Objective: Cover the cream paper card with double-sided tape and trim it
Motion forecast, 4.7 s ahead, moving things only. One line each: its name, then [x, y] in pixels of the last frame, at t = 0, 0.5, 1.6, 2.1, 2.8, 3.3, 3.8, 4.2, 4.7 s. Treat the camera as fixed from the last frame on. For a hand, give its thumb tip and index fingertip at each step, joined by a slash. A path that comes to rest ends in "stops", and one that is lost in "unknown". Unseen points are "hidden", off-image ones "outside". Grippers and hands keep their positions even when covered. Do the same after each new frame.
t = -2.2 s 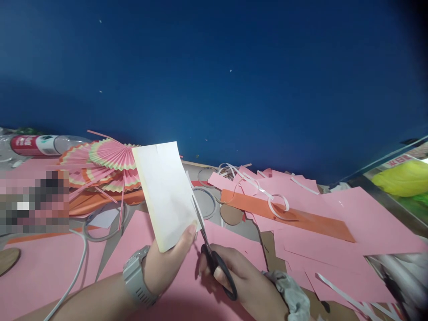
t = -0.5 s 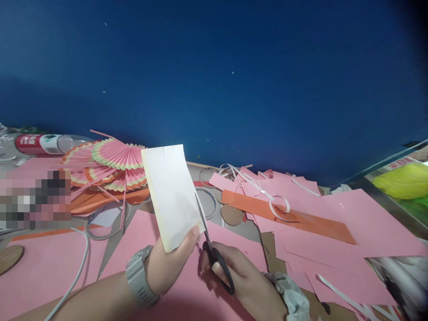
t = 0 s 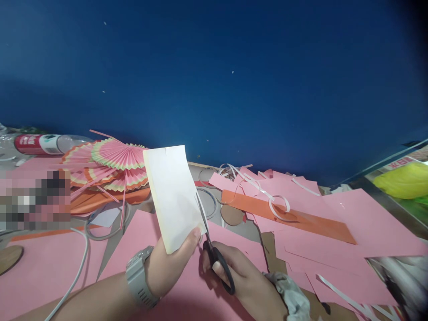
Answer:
cream paper card covered with white tape: [173, 198] [175, 199] [180, 201] [180, 201] [182, 202] [184, 202] [185, 203] stops
left hand: [195, 226]/[199, 225] [196, 227]/[199, 221] [203, 232]/[207, 261] [203, 233]/[205, 260] [203, 236]/[207, 251] [204, 236]/[209, 253] [205, 238]/[211, 261] [206, 238]/[210, 258] [206, 239]/[213, 253]
right hand: [211, 258]/[208, 277] [212, 259]/[209, 276] [214, 255]/[205, 270] [213, 255]/[207, 271] [214, 254]/[211, 271] [215, 253]/[212, 272] [215, 250]/[211, 269] [214, 251]/[211, 268] [216, 250]/[210, 265]

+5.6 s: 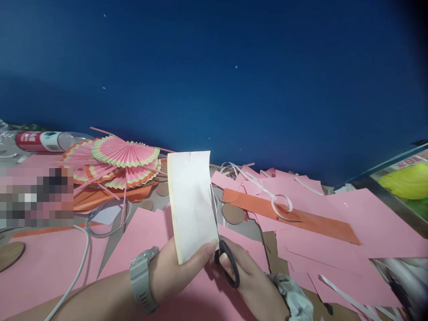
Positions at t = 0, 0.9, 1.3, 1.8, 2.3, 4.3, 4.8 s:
cream paper card covered with white tape: [193, 205] [201, 199] [200, 200] [200, 201] [202, 203] stops
black-handled scissors: [220, 241] [227, 237] stops
left hand: [212, 241]/[220, 267] [206, 229]/[205, 257] [207, 231]/[205, 259] [207, 232]/[212, 251] [206, 234]/[210, 246] [210, 234]/[223, 246] [212, 235]/[224, 245]
right hand: [219, 251]/[215, 267] [223, 246]/[205, 251] [223, 246]/[204, 249] [222, 245]/[203, 236] [220, 245]/[204, 239] [224, 243]/[204, 248] [223, 245]/[204, 234]

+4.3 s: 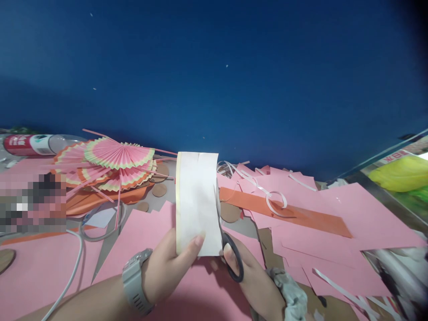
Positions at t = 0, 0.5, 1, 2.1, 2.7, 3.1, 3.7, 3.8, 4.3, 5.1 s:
cream paper card covered with white tape: [198, 204] [198, 204] [198, 205] [200, 206] [200, 206] [197, 208] [195, 209] [195, 209] [195, 210] [198, 214]
black-handled scissors: [223, 235] [224, 234] [224, 233] [225, 233] [229, 238] [232, 240] [232, 240] [231, 239] [230, 238] [237, 244]
left hand: [205, 234]/[218, 244] [207, 234]/[220, 244] [207, 234]/[220, 248] [206, 235]/[219, 245] [204, 237]/[213, 248] [205, 242]/[214, 232] [203, 245]/[211, 229] [203, 245]/[210, 228] [202, 245]/[209, 231] [204, 249]/[215, 239]
right hand: [219, 242]/[200, 247] [218, 243]/[200, 234] [219, 241]/[201, 230] [220, 239]/[201, 225] [227, 248]/[203, 224] [229, 250]/[201, 228] [230, 252]/[201, 231] [230, 249]/[201, 231] [231, 247]/[200, 232] [244, 261]/[202, 226]

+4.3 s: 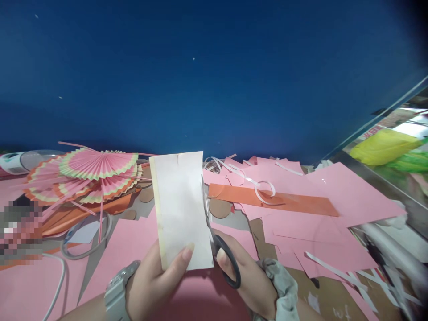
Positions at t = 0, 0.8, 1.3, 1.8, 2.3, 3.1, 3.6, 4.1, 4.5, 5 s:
left hand: [190, 247]/[198, 231] [191, 251]/[203, 238] [192, 252]/[203, 237] [193, 250]/[204, 234] [191, 249]/[199, 234] [191, 245]/[200, 237] stops
right hand: [212, 246]/[185, 234] [221, 259]/[184, 228] [221, 257]/[186, 224] [221, 253]/[186, 228] [214, 253]/[183, 228] [214, 247]/[187, 229] [212, 247]/[189, 230] [209, 249]/[189, 226] stops

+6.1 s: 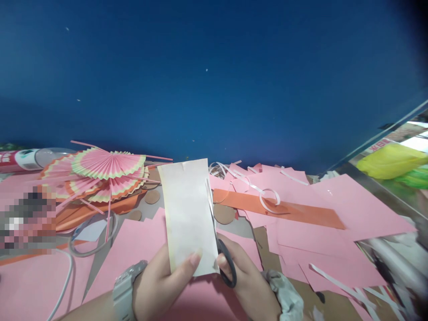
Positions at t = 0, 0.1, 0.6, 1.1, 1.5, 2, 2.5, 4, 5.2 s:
cream paper card covered with white tape: [189, 217] [189, 217] [189, 217] [188, 217] [189, 216] [190, 216] [195, 222] [196, 223] [199, 227]
black-handled scissors: [217, 238] [217, 238] [218, 238] [216, 236] [217, 236] [217, 236] [220, 234] [220, 233] [222, 231]
left hand: [197, 251]/[207, 250] [198, 250]/[207, 251] [199, 251]/[209, 251] [199, 249]/[208, 248] [199, 251]/[209, 250] [201, 251]/[211, 252] [203, 255]/[214, 242] [204, 255]/[214, 249] [206, 261]/[215, 257]
right hand: [213, 256]/[194, 242] [213, 255]/[194, 242] [211, 252]/[195, 243] [210, 250]/[194, 239] [209, 246]/[194, 244] [211, 246]/[194, 243] [215, 243]/[194, 233] [213, 243]/[197, 228] [214, 240]/[198, 224]

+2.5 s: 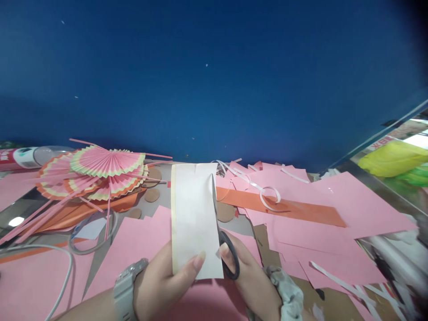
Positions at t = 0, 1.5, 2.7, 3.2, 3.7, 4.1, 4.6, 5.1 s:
cream paper card covered with white tape: [195, 220] [196, 221] [199, 225] [200, 227] [201, 228] [201, 228] [201, 230] [202, 232]
left hand: [203, 253]/[214, 240] [203, 253]/[214, 246] [206, 258]/[214, 255] [207, 259]/[216, 257] [209, 262]/[221, 248] [208, 260]/[222, 245] [209, 264]/[223, 254] [210, 265]/[225, 260]
right hand: [215, 241]/[194, 231] [213, 241]/[196, 226] [214, 238]/[198, 222] [217, 237]/[199, 223] [222, 235]/[200, 223] [216, 237]/[201, 222] [219, 235]/[202, 222] [223, 233]/[205, 220]

